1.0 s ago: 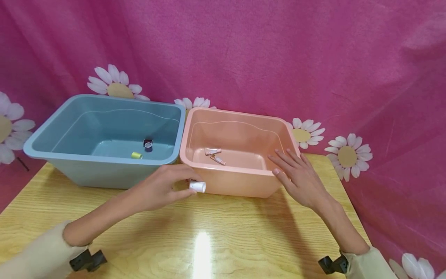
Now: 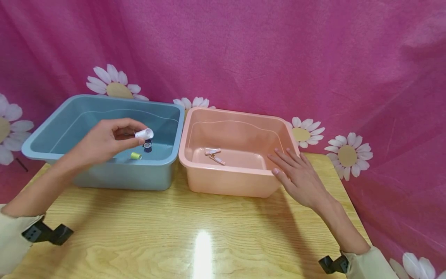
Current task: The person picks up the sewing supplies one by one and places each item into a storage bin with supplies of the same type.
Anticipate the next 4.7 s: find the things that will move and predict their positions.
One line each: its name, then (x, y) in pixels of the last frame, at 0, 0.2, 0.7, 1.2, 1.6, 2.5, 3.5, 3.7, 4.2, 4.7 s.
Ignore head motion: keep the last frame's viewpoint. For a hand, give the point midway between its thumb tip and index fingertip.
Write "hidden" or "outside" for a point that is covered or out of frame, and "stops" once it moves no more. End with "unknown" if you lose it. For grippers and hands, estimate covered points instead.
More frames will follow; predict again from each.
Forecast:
white thread spool: (144, 135) (140, 131) (133, 125) (133, 127) (133, 135) (134, 141) (134, 141) (135, 141) (130, 148) (130, 148)
left hand: (154, 138) (149, 134) (143, 129) (141, 131) (140, 137) (141, 143) stops

